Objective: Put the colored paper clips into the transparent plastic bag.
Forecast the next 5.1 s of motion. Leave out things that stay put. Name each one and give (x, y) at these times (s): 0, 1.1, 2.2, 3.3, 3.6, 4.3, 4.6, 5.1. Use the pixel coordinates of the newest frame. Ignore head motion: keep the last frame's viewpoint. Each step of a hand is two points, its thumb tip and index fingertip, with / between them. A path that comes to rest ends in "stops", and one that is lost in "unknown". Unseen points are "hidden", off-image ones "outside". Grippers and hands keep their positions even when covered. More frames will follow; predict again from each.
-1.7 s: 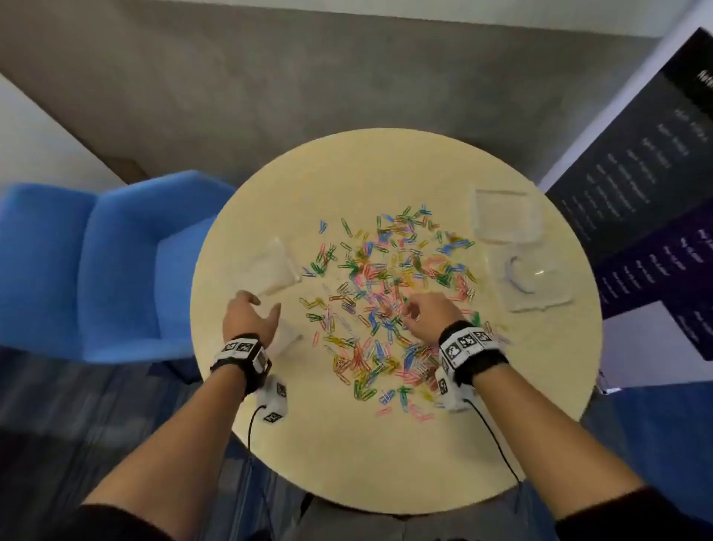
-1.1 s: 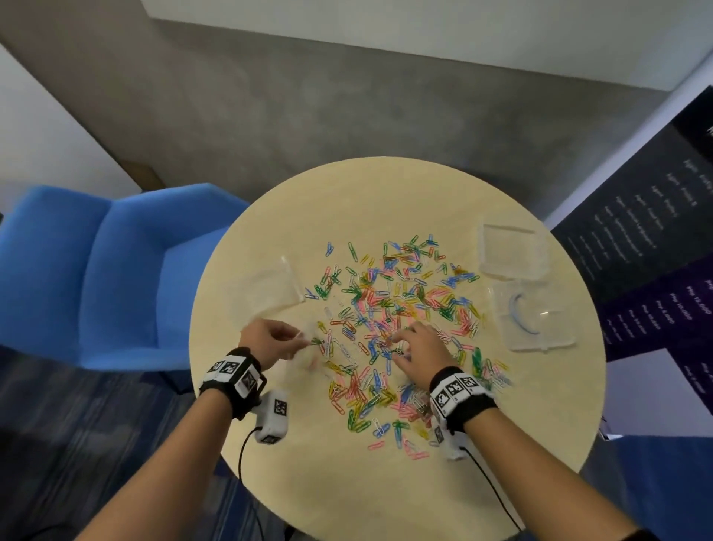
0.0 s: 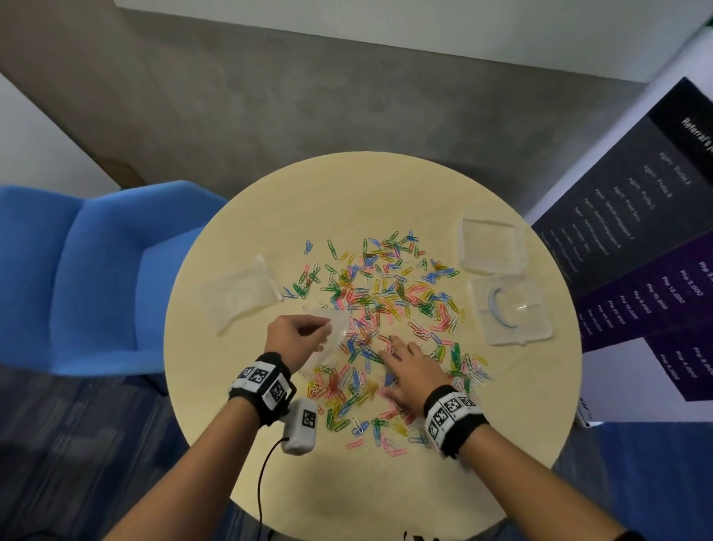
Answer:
small transparent plastic bag: (329, 337) (355, 321) (360, 325) (384, 340) (395, 324) (382, 323) (394, 321) (399, 335)
bunch of green paper clips: (456, 355) (456, 355) (456, 355) hidden hidden (439, 359) (455, 347) (411, 308)
left hand: (327, 325)/(328, 324) (373, 335)/(372, 329) (353, 319)/(357, 311) (388, 321)/(388, 313) (386, 317)/(389, 308) (376, 316)/(383, 306) (387, 316)/(395, 308) (396, 317)/(399, 307)
right hand: (384, 390)/(382, 351) (380, 343)/(371, 340) (408, 369)/(397, 364) (395, 334)/(396, 311) (418, 308)/(415, 301) (443, 362)/(440, 352) (450, 357)/(453, 344) (409, 323)/(411, 310)

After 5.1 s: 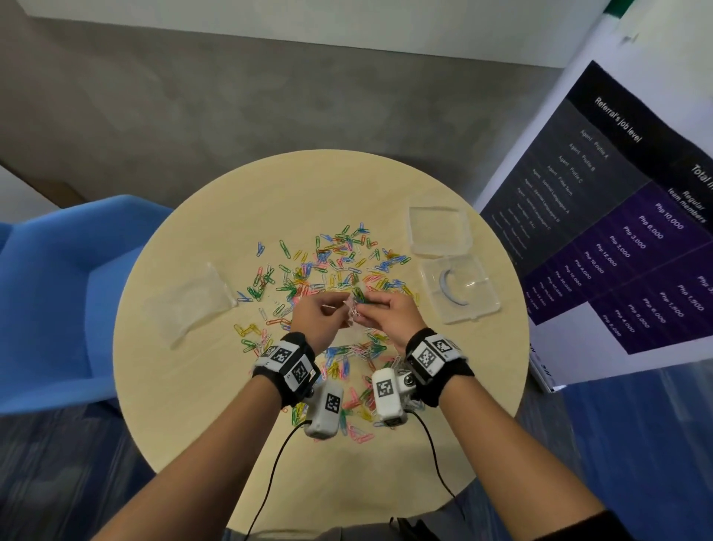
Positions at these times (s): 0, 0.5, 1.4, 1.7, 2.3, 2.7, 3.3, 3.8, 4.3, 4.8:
small transparent plastic bag: (350, 323) (342, 300) (348, 302) (355, 316) (351, 285) (351, 288) (344, 292) (368, 315) (362, 331) (346, 314)
bunch of green paper clips: (359, 296) (341, 298) hidden hidden hidden hidden hidden hidden hidden hidden
bunch of yellow and pink paper clips: hidden hidden hidden hidden hidden hidden (372, 304) (373, 285) hidden hidden
left hand: (345, 306)/(348, 297) (327, 283)/(331, 274) (343, 291)/(344, 282) (354, 293)/(354, 285) (337, 271)/(342, 263) (347, 267)/(343, 274) (334, 274)/(334, 272) (366, 292)/(365, 286) (356, 306)/(361, 298) (332, 301)/(336, 292)
right hand: (359, 310)/(362, 298) (377, 270)/(372, 266) (384, 294)/(382, 286) (363, 292)/(361, 290) (360, 266)/(358, 260) (373, 274)/(378, 249) (381, 305)/(375, 306) (379, 286)/(372, 276) (379, 312)/(373, 297) (377, 343)/(380, 311)

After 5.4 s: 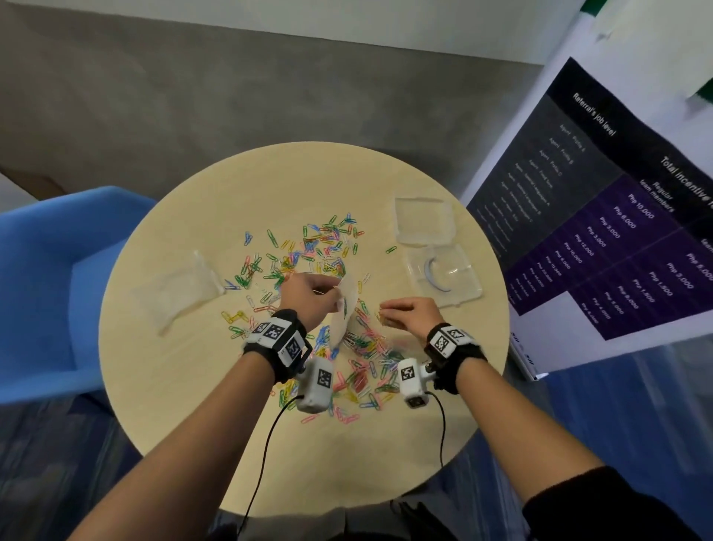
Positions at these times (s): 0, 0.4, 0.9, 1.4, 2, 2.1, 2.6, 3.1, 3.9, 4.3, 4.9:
small transparent plastic bag: (343, 309) (354, 322) (342, 307) (344, 306) (351, 320) (349, 323) (334, 312) (329, 302) (309, 314) (313, 314) (313, 325)
bunch of mixed-color paper clips: hidden hidden hidden (362, 339) (366, 289) (357, 292) (339, 281) hidden hidden hidden hidden
bunch of mixed-color paper clips: hidden hidden hidden hidden hidden hidden hidden hidden (348, 348) (358, 318) (320, 295)
left hand: (334, 291)/(339, 284) (351, 294)/(354, 289) (330, 291)/(334, 283) (333, 292)/(336, 283) (348, 293)/(351, 286) (348, 291)/(353, 286) (328, 282)/(332, 274) (318, 288)/(322, 280) (303, 298)/(308, 290) (312, 300)/(317, 301) (316, 291)/(317, 290)
right hand: (384, 313)/(381, 307) (373, 298)/(354, 285) (389, 329)/(391, 309) (369, 350)/(359, 338) (367, 286)/(364, 280) (359, 289)/(357, 285) (344, 287)/(345, 275) (386, 384)/(406, 332) (350, 352)/(350, 349) (366, 318)/(363, 314) (323, 303)/(317, 289)

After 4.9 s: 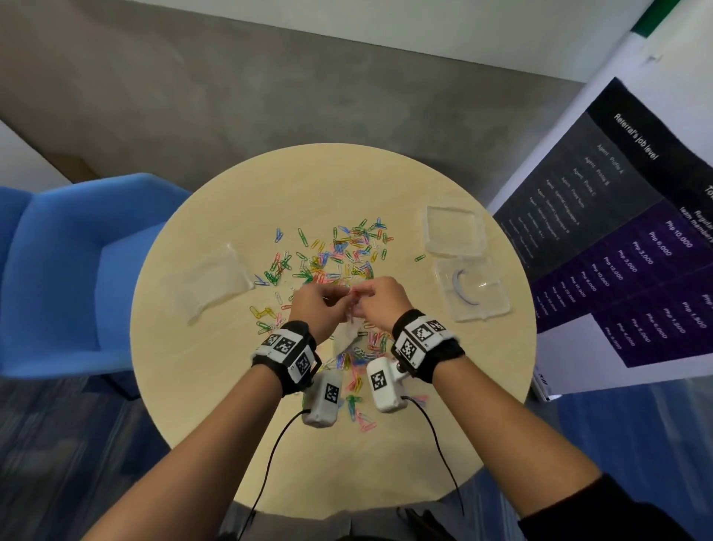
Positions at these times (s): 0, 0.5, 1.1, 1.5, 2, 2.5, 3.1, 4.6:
small transparent plastic bag: (345, 328) (333, 309) (327, 303) (330, 323) (353, 345) (323, 315) (278, 323) (333, 330)
bunch of blue paper clips: hidden hidden hidden hidden hidden hidden (330, 350) (340, 319)
left hand: (351, 295)/(351, 293) (320, 291)/(325, 287) (316, 284)/(322, 282) (330, 298)/(329, 306) (348, 312)/(350, 318) (307, 293)/(310, 296) (271, 299)/(273, 305) (327, 298)/(331, 300)
right hand: (356, 307)/(350, 292) (367, 328)/(383, 304) (369, 348)/(359, 340) (380, 307)/(377, 301) (359, 302)/(358, 321) (355, 287)/(350, 282) (344, 368)/(331, 353) (345, 301)/(339, 294)

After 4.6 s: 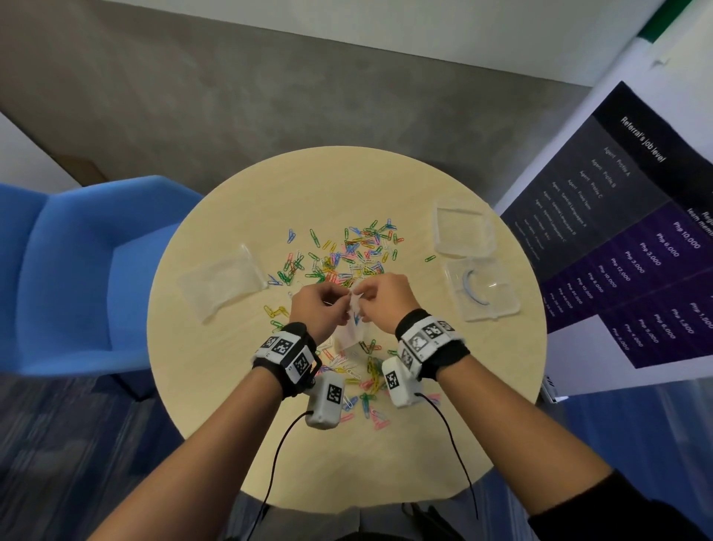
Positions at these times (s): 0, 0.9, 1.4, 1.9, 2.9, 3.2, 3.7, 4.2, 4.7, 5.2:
small transparent plastic bag: (350, 328) (327, 329) (336, 324) (345, 338) (258, 331) (261, 342) (308, 337) (337, 338) (352, 343) (343, 327)
bunch of blue paper clips: (356, 317) (328, 329) (337, 328) hidden hidden hidden hidden hidden hidden hidden
bunch of yellow paper clips: hidden (357, 361) (379, 309) (350, 306) (259, 327) (260, 338) (307, 332) hidden hidden hidden
bunch of mixed-color paper clips: hidden hidden hidden hidden hidden hidden (366, 348) (359, 303) (359, 315) hidden
left hand: (344, 297)/(348, 299) (315, 307)/(317, 310) (325, 304)/(327, 308) (338, 303)/(340, 304) (248, 308)/(248, 310) (248, 319)/(249, 321) (295, 314)/(295, 316) (338, 310)/(342, 311) (352, 309)/(361, 307) (334, 301)/(340, 297)
right hand: (362, 300)/(355, 293) (362, 365)/(362, 361) (378, 318)/(379, 308) (359, 315)/(349, 299) (303, 401)/(296, 355) (334, 413)/(318, 385) (373, 351)/(368, 346) (367, 308)/(362, 297) (362, 320)/(353, 310) (392, 342)/(396, 328)

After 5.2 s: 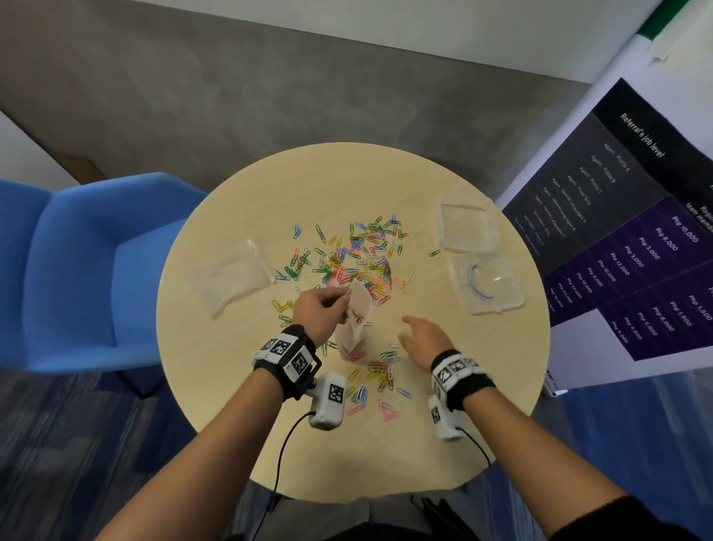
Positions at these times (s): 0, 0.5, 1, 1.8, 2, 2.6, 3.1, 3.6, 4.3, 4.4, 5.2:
small transparent plastic bag: (353, 319) (347, 319) (351, 323) (353, 326) (354, 330) (282, 295) (314, 322) (326, 316) (314, 322) (313, 323) (344, 333)
bunch of mixed-color paper clips: hidden (383, 383) (371, 387) (384, 300) (359, 301) hidden hidden hidden hidden hidden hidden
bunch of mixed-color paper clips: hidden hidden hidden hidden hidden hidden hidden (377, 384) (347, 377) (351, 375) (345, 298)
left hand: (344, 294)/(350, 290) (335, 296)/(339, 293) (341, 301)/(343, 297) (348, 300)/(352, 298) (352, 301)/(358, 298) (273, 275)/(280, 268) (297, 296)/(304, 291) (311, 293)/(318, 289) (303, 300)/(309, 296) (303, 301)/(309, 297) (332, 299)/(338, 297)
right hand: (400, 334)/(403, 321) (417, 399)/(441, 351) (364, 415)/(362, 362) (388, 309)/(387, 299) (367, 304)/(360, 295) (325, 414)/(304, 392) (372, 367)/(362, 339) (392, 426)/(397, 359) (348, 392)/(340, 378) (355, 383)/(348, 375) (347, 289)/(349, 303)

